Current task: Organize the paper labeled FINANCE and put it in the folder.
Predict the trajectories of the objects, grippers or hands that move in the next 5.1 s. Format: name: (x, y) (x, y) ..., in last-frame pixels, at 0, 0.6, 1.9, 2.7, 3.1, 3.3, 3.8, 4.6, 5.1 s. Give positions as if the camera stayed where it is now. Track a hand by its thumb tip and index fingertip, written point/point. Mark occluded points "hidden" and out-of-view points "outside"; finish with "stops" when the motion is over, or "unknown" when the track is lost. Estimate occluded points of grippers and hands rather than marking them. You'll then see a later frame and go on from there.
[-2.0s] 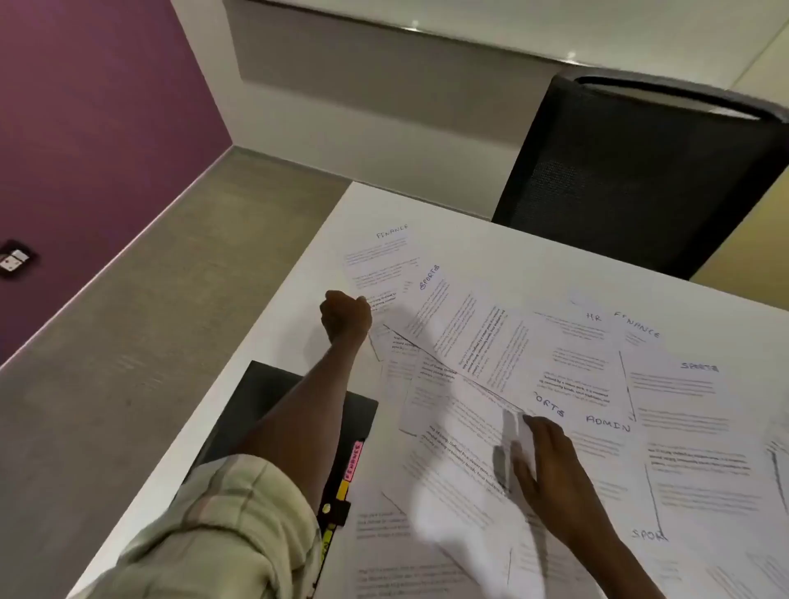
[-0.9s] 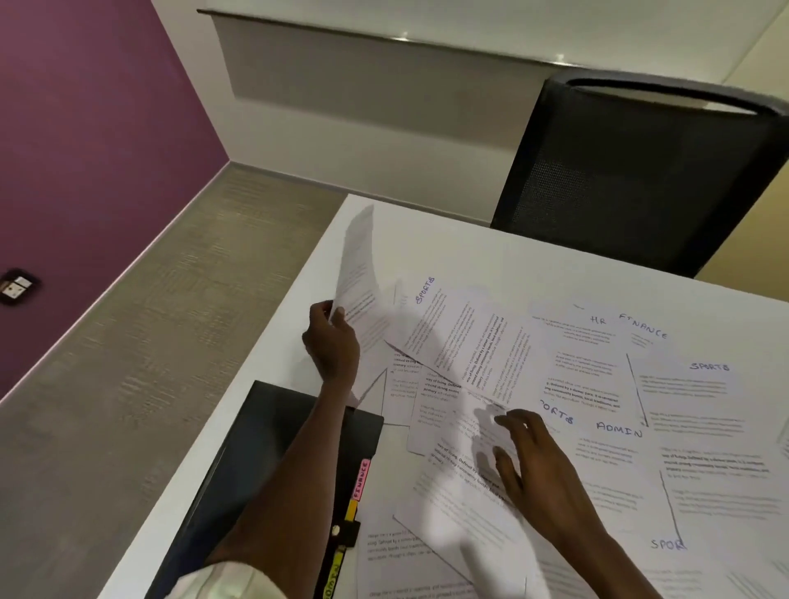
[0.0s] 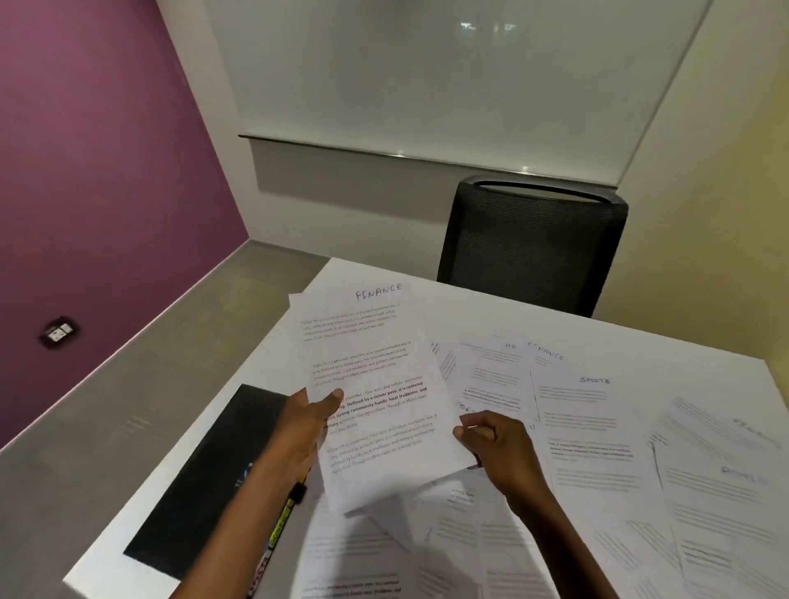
white sheet labeled FINANCE: (376, 393) (419, 384) (437, 361) (402, 343) (408, 373) (421, 431) hidden hidden hidden
white sheet labeled FINANCE: (542, 358) (542, 358) (528, 340) (562, 292) (537, 386) (531, 468) (546, 560) (545, 487) (531, 511)
left hand: (344, 397)/(346, 381) (390, 376)/(398, 372) (411, 353)/(415, 349) (380, 328)/(389, 323) (410, 355)/(419, 351) (449, 415)/(469, 408) (503, 565)/(507, 546) (488, 482)/(486, 463) (485, 511)/(480, 492)
right hand: (457, 430)/(457, 430) (491, 430)/(490, 432) (539, 344)/(553, 331) (573, 277)/(583, 263) (584, 339)/(573, 296) (561, 379)/(573, 338) (574, 471)/(557, 474) (583, 490)/(599, 469) (560, 538)/(570, 516)

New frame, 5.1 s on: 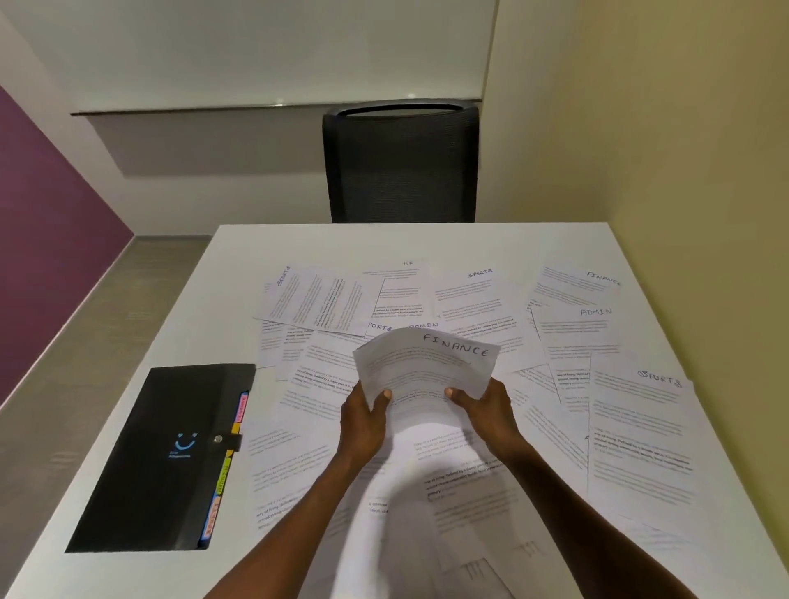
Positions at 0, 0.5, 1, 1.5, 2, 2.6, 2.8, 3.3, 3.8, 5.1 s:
white sheet labeled FINANCE: (423, 377) (403, 369) (423, 356) (460, 353) (468, 305) (471, 299) (470, 300) (468, 289) (429, 269) hidden
white sheet labeled FINANCE: (576, 288) (576, 288) (576, 288) (576, 288) (576, 288) (569, 287) (570, 288) (576, 249) (596, 212) (469, 353)
left hand: (386, 389)/(382, 378) (365, 365)/(368, 360) (402, 354)/(402, 346) (440, 352)/(439, 347) (454, 302)/(451, 297) (460, 294)/(458, 293) (458, 295)/(458, 293) (455, 287)/(453, 283) (418, 270)/(415, 265) (424, 353)/(424, 342)
right hand: (447, 389)/(455, 371) (443, 391)/(447, 372) (465, 380)/(463, 361) (504, 374)/(501, 372) (582, 320)/(580, 328) (587, 289)/(621, 295) (598, 294)/(615, 297) (610, 247)/(615, 250) (646, 176)/(648, 173) (515, 354)/(522, 333)

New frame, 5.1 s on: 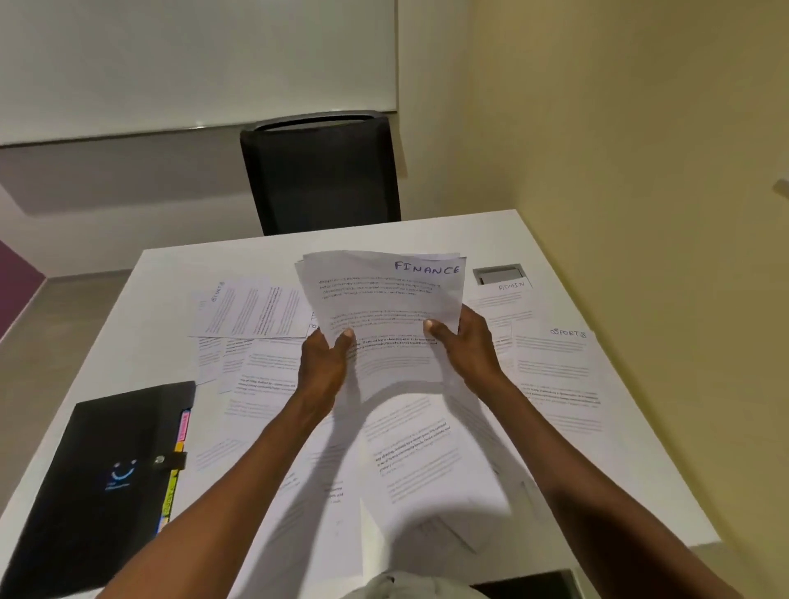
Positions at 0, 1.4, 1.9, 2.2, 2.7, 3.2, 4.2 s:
white sheet labeled FINANCE: (392, 327) (354, 367) (360, 368) (380, 370) (400, 394) (414, 393) (407, 379)
white sheet labeled FINANCE: hidden (561, 473) (561, 473) (561, 473) (561, 473) (570, 461) (669, 397)
left hand: (351, 332)/(351, 323) (309, 365)/(320, 367) (333, 379)/(343, 365) (356, 378)/(367, 365) (384, 395)/(387, 385) (401, 394)/(400, 383) (389, 382)/(386, 373)
right hand: (428, 318)/(435, 301) (402, 394)/(407, 381) (408, 401)/(412, 386) (433, 397)/(435, 383) (551, 427)/(586, 429) (556, 451)/(610, 451) (718, 400)/(698, 389)

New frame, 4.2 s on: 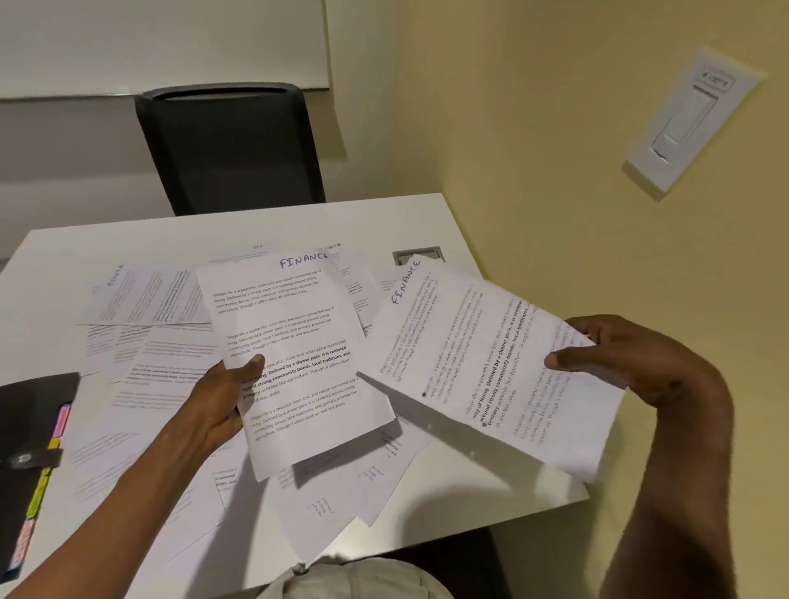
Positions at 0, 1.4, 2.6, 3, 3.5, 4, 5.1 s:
white sheet labeled FINANCE: (293, 361) (284, 373) (229, 347) hidden hidden hidden hidden
white sheet labeled FINANCE: (493, 364) (420, 414) (324, 335) (316, 376) (316, 335) (317, 379) (103, 368)
left hand: (265, 364)/(269, 355) (251, 374)/(254, 367) (268, 371)/(273, 359) (279, 393)/(295, 373) (276, 356)/(275, 344) (266, 400)/(271, 387) (51, 389)/(59, 368)
right hand: (550, 367)/(539, 358) (436, 419)/(463, 402) (369, 301)/(363, 283) (357, 363)/(351, 354) (355, 349)/(368, 328) (351, 389)/(361, 364) (269, 443)/(282, 431)

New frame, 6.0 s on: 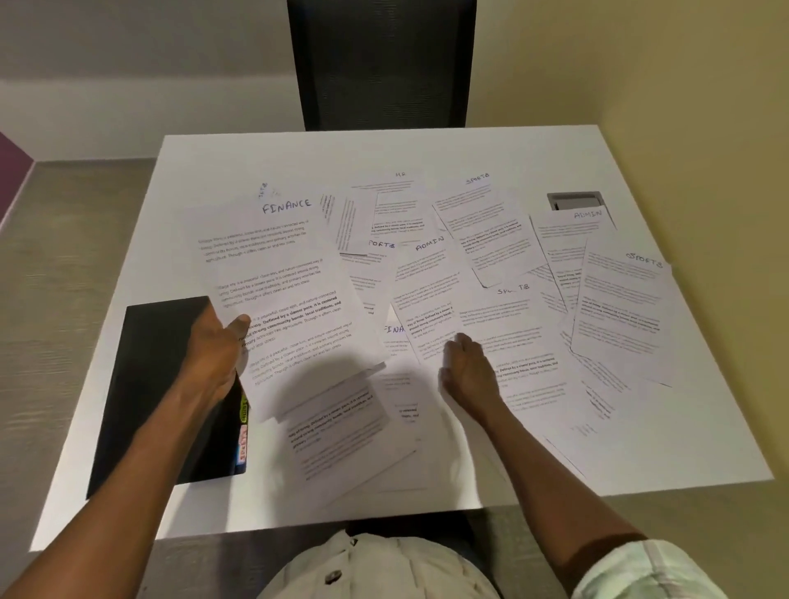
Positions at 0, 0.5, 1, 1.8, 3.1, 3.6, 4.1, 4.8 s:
white sheet labeled FINANCE: (286, 303) (293, 302) (303, 303) (298, 294) hidden hidden hidden hidden
white sheet labeled FINANCE: (404, 389) (404, 389) (400, 373) (386, 346) (439, 279) (457, 236) (459, 296) (459, 289)
white sheet labeled SPORTS: (520, 352) (513, 367) stops
left hand: (249, 321)/(251, 295) (250, 317)/(253, 294) (258, 315)/(257, 293) (249, 309)/(250, 285) (403, 276)/(399, 251) (403, 250)/(403, 235) (424, 299)/(413, 286) (416, 297)/(418, 286)
right hand: (453, 372)/(456, 361) (444, 358)/(444, 350) (398, 389)/(448, 384) (399, 358)/(399, 365) (486, 249)/(504, 243) (503, 247)/(508, 231) (491, 300)/(492, 281) (496, 285)/(494, 269)

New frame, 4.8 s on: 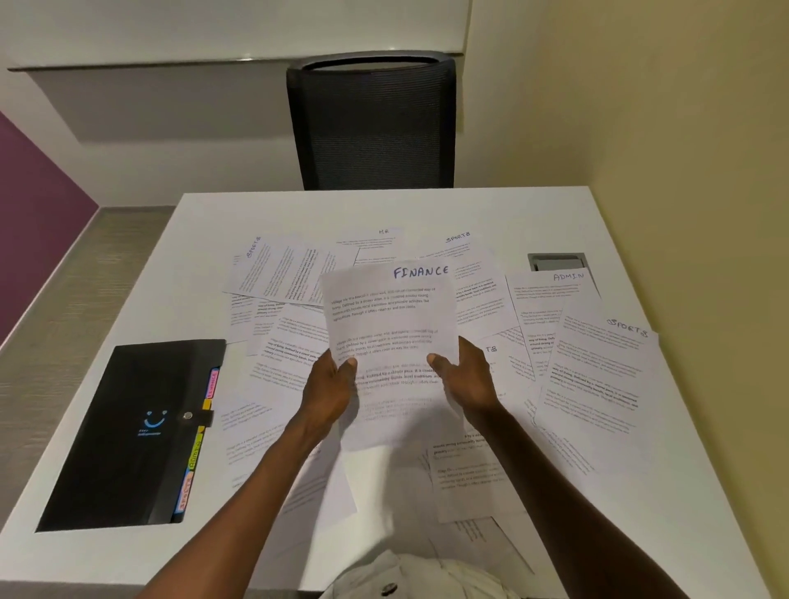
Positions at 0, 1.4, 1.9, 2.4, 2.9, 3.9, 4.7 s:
white sheet labeled FINANCE: (394, 354) (283, 377) (294, 395) (289, 401) (287, 400) (300, 398) (251, 374)
black folder with colored tabs: (138, 429) (138, 429) (138, 429) (138, 429) (137, 431) (139, 428) (116, 425)
left hand: (352, 359)/(358, 348) (241, 381)/(246, 386) (169, 423)/(164, 429) (208, 431)/(161, 413) (203, 419)/(155, 409) (212, 418)/(158, 394) (168, 408)/(164, 386)
right hand: (433, 352)/(436, 335) (307, 389)/(323, 369) (314, 413)/(336, 390) (310, 418)/(333, 396) (309, 416)/(329, 394) (322, 412)/(338, 394) (275, 389)/(291, 370)

